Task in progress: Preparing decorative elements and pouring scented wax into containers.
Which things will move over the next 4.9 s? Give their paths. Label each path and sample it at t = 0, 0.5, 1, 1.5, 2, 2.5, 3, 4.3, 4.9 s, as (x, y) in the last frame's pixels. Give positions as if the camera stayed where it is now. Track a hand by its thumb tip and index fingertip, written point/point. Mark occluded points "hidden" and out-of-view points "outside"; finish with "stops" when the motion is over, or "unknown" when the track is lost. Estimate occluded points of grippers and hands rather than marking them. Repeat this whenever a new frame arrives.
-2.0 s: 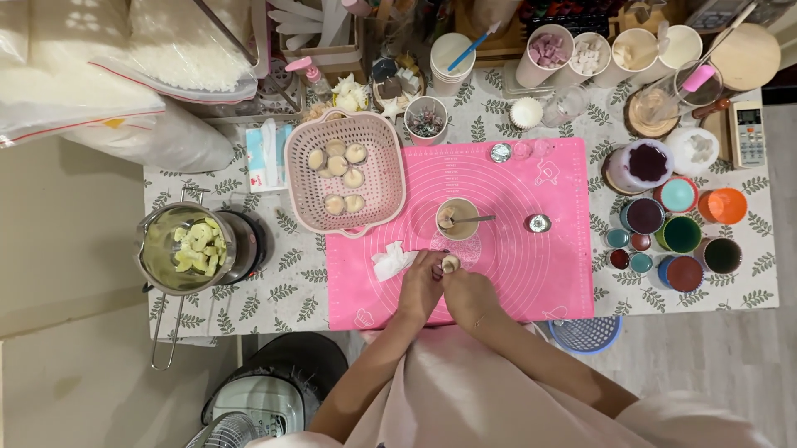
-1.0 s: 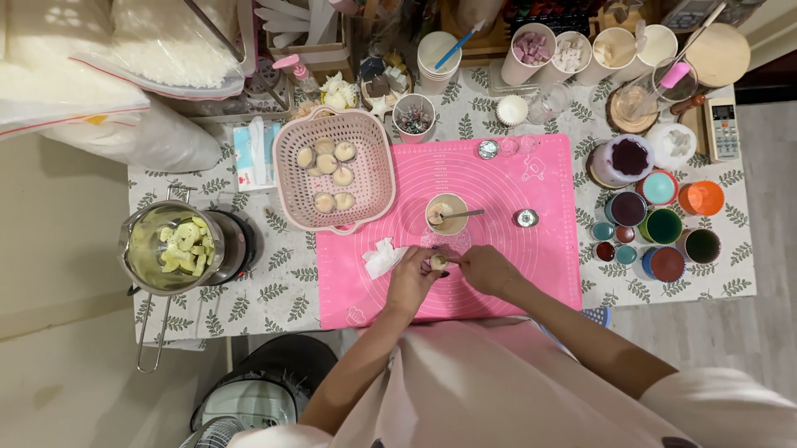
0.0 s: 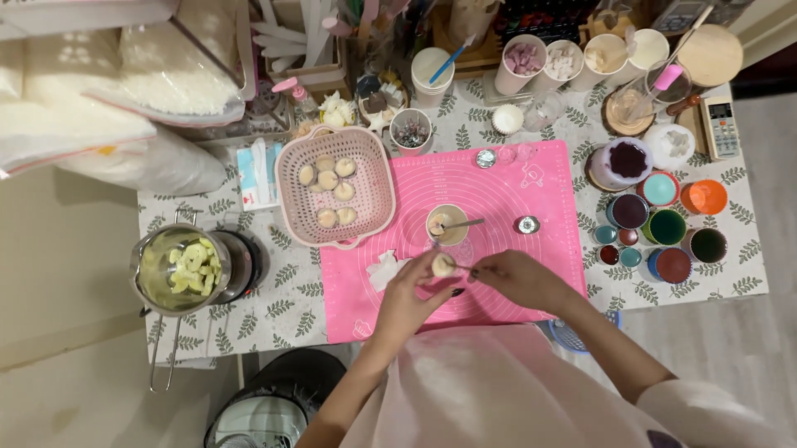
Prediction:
aluminium tealight cup: (443, 265) (450, 216) (448, 213) (449, 211) (442, 204) (438, 206) (439, 210) (445, 197) (447, 202)
small gold spoon with white handle: (463, 268) (470, 225) (466, 223) (469, 216) (476, 208) (468, 202) (466, 206) (472, 201) (475, 202)
left hand: (449, 285)/(438, 247) (438, 207)/(459, 201) (442, 199)/(462, 194) (443, 198)/(456, 186) (436, 197)/(446, 186) (430, 190)/(452, 207) (433, 195)/(451, 207) (434, 174)/(457, 200) (444, 174)/(456, 207)
right hand: (478, 274)/(473, 276) (487, 237)/(472, 240) (490, 229)/(477, 226) (493, 225)/(483, 215) (503, 224)/(497, 211) (494, 222)/(478, 199) (488, 218)/(482, 218) (490, 213)/(477, 207) (491, 210)/(478, 209)

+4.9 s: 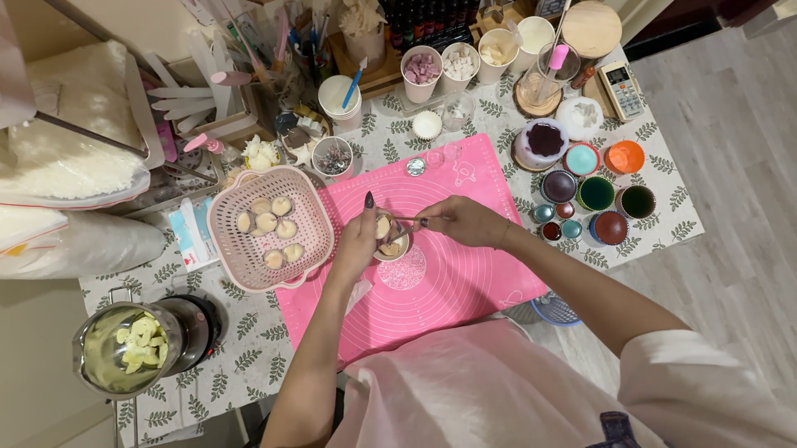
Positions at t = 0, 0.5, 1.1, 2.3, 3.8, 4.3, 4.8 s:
aluminium tealight cup: (381, 227) (380, 225) (377, 222) (393, 229) (368, 227) (371, 230) (416, 250)
small gold spoon with white handle: (410, 219) (405, 219) (403, 219) (416, 206) (418, 245) (421, 238) (424, 230)
left hand: (370, 201)/(393, 228) (364, 203)/(390, 216) (362, 203)/(386, 214) (369, 209)/(406, 212) (356, 214)/(373, 220) (358, 218)/(373, 224) (398, 232)/(423, 240)
right hand: (426, 224)/(415, 224) (421, 224)/(413, 234) (421, 225)/(412, 227) (428, 226)/(428, 218) (432, 256)/(430, 253) (437, 261)/(430, 251) (427, 253)/(430, 242)

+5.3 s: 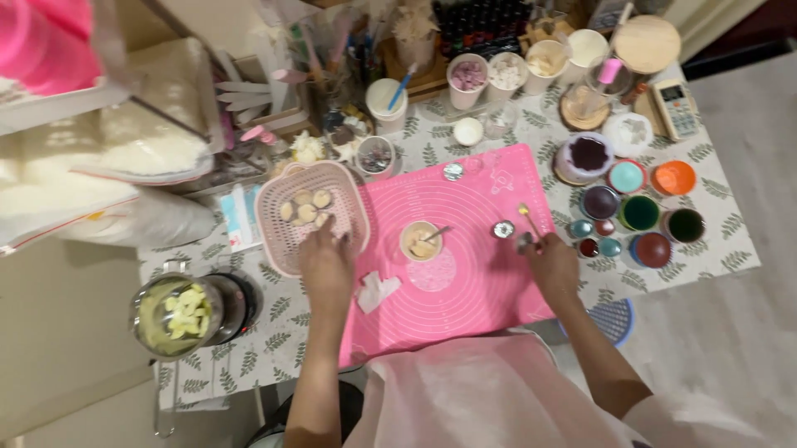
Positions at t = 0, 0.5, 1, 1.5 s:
cream wax tealight: (324, 239) (324, 239) (324, 239) (350, 244)
left hand: (345, 241)/(332, 222) (335, 247)/(319, 234) (322, 244)/(310, 234) (362, 256)/(343, 228)
right hand: (529, 245)/(538, 248) (536, 239)/(547, 237) (525, 238)/(531, 231) (484, 267)/(474, 254)

